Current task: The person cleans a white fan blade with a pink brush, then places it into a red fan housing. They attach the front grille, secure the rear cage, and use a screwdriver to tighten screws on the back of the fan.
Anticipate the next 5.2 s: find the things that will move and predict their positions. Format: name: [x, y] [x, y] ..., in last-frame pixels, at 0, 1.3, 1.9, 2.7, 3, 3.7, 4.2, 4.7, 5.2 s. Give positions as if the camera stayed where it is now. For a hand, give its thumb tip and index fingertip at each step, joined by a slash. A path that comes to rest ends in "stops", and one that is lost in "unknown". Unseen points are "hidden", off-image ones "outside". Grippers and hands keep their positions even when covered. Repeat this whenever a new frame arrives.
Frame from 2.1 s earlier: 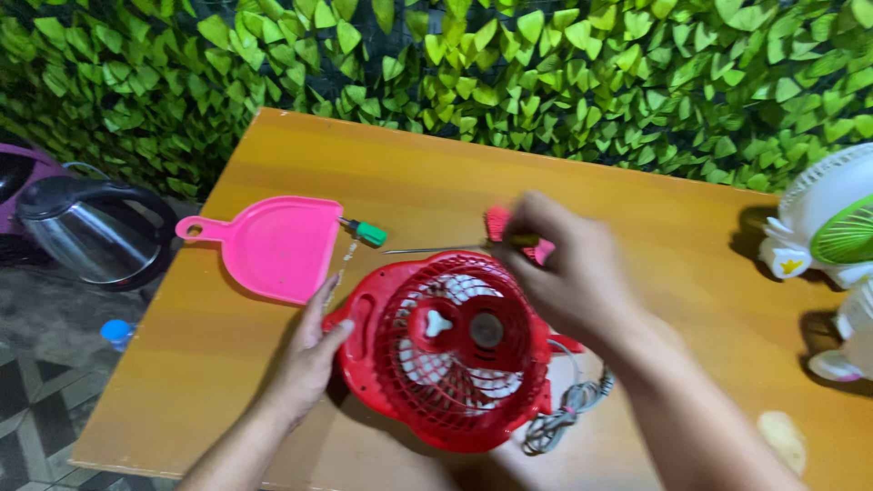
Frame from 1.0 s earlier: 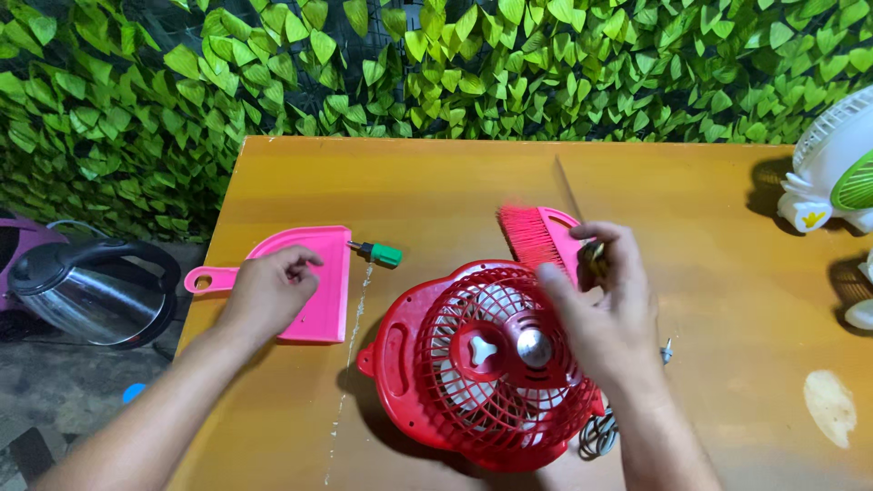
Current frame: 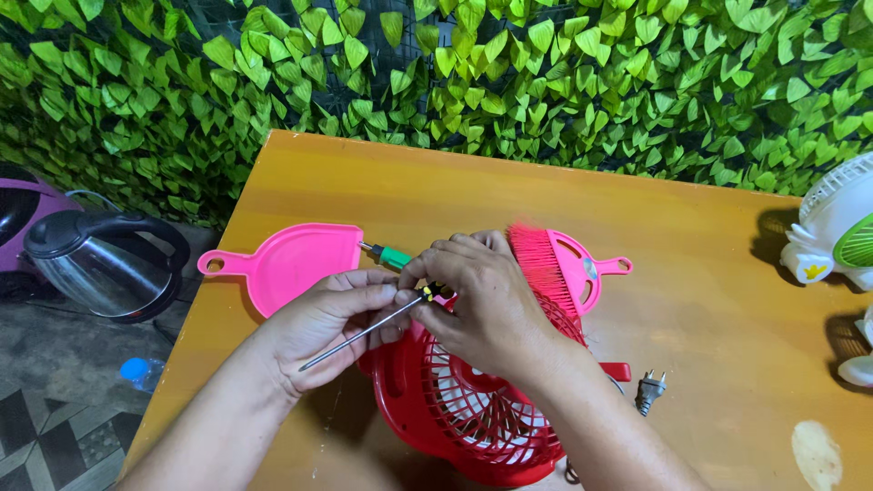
red desk fan: [477, 393] [469, 373] [472, 374] [488, 353] [491, 370] [491, 370] [490, 378] stops
long screwdriver with yellow-black handle: [402, 310] [416, 308] [413, 274] [289, 319] [365, 316] outside outside [394, 484] [397, 481]
left hand: [388, 288]/[404, 289] [391, 354]/[400, 313] [392, 363]/[400, 312] [382, 362]/[394, 332] [371, 342]/[376, 320] [407, 431]/[419, 431] [402, 392]/[412, 361] stops
right hand: [418, 307]/[411, 285] [431, 294]/[431, 290] [417, 278]/[418, 266] [314, 298]/[309, 298] [352, 313]/[354, 305] [426, 470]/[432, 447] [428, 466]/[424, 454] [422, 463]/[425, 451] [416, 471]/[426, 447]

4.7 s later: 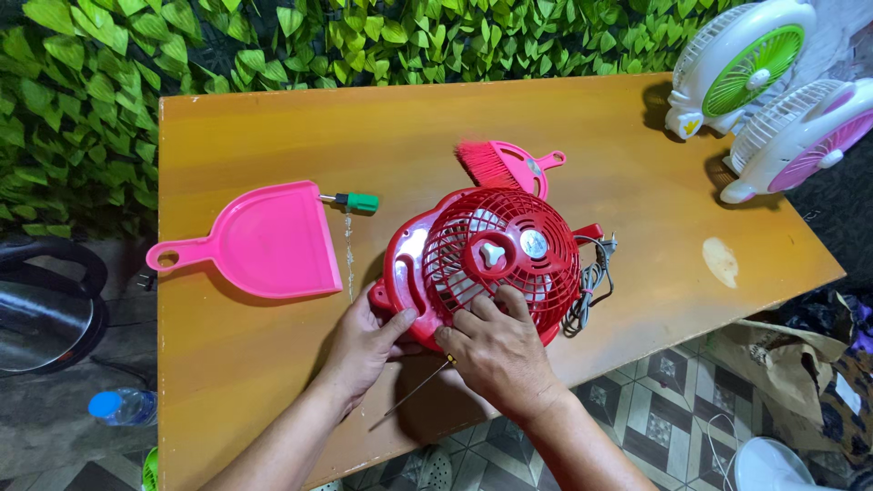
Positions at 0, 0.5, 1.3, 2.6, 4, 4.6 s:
long screwdriver with yellow-black handle: [432, 376] [433, 374] [491, 329] hidden hidden hidden
right hand: [449, 352]/[450, 342] [446, 360]/[448, 339] [500, 337]/[508, 326] [442, 346]/[467, 316] [459, 333]/[477, 307] [464, 334]/[491, 324]

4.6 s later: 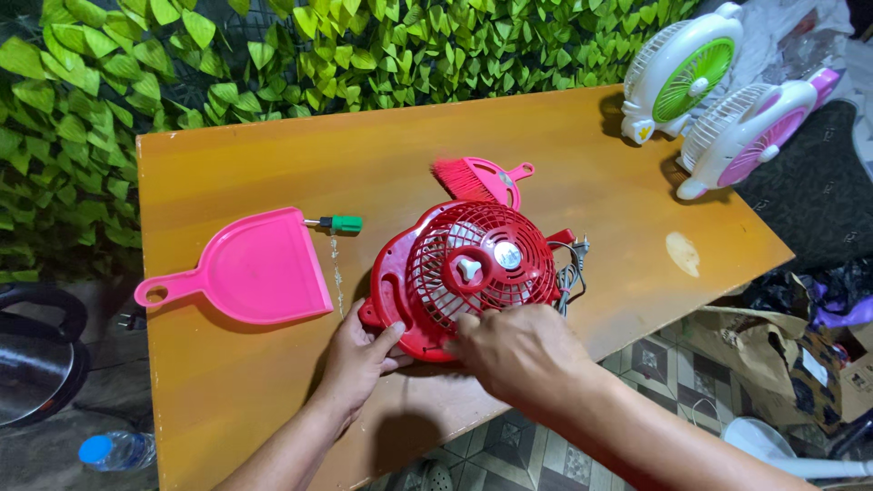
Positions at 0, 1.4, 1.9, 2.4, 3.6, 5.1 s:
left hand: [400, 323]/[388, 297] [397, 320]/[387, 296] [398, 321]/[385, 295] [398, 320]/[386, 295] [399, 321]/[387, 295] [400, 333]/[364, 288]
right hand: [456, 346]/[480, 334] [462, 352]/[457, 321] [454, 353]/[473, 336] [446, 341]/[464, 325] [449, 346]/[476, 332] [431, 223]/[429, 209]

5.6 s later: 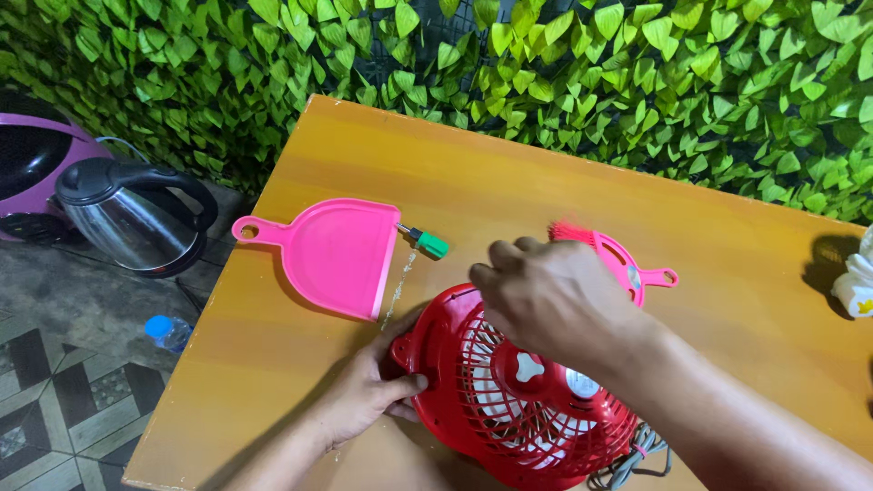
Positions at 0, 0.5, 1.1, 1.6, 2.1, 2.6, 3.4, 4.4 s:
left hand: [426, 383]/[420, 309] [425, 383]/[416, 314] [424, 385]/[420, 313] [424, 384]/[421, 313] [424, 386]/[420, 314] [423, 385]/[421, 314] [426, 385]/[423, 310] [414, 370]/[406, 323]
right hand: [487, 298]/[500, 285] [483, 289]/[455, 266] [496, 296]/[407, 237] [489, 292]/[404, 234] [483, 286]/[425, 231] [475, 287]/[425, 239] [485, 297]/[435, 242] [714, 387]/[725, 367]

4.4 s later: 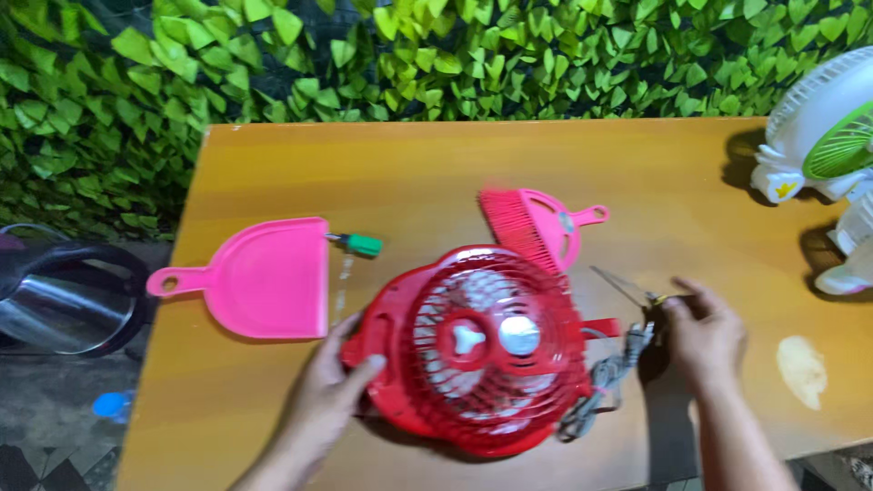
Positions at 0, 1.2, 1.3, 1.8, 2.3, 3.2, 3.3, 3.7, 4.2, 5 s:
red desk fan: [473, 349] [542, 363] [543, 362] [519, 360] [604, 332] [710, 295] [714, 291] [718, 266] [718, 249] [710, 261]
long screwdriver with yellow-black handle: [644, 299] [658, 312] stops
pink hand brush with red bristles: [536, 225] [536, 225] [536, 225] [558, 225] [612, 210] [822, 258] [791, 273] [864, 282] [821, 310] [808, 291]
left hand: [379, 358]/[366, 317] [444, 438]/[469, 384] [446, 437]/[469, 382] [409, 399]/[438, 355] [528, 355]/[545, 284] [721, 260]/[680, 194] [730, 243]/[690, 175] [780, 186]/[700, 140] [776, 173]/[719, 121] [737, 208]/[701, 160]
right hand: [672, 298]/[678, 278] [637, 347]/[616, 325] [625, 290]/[607, 276] [599, 242]/[607, 223] [641, 221]/[647, 211] [845, 243]/[852, 232] [833, 262]/[841, 250] outside [845, 353]/[864, 330] [839, 277]/[837, 267]

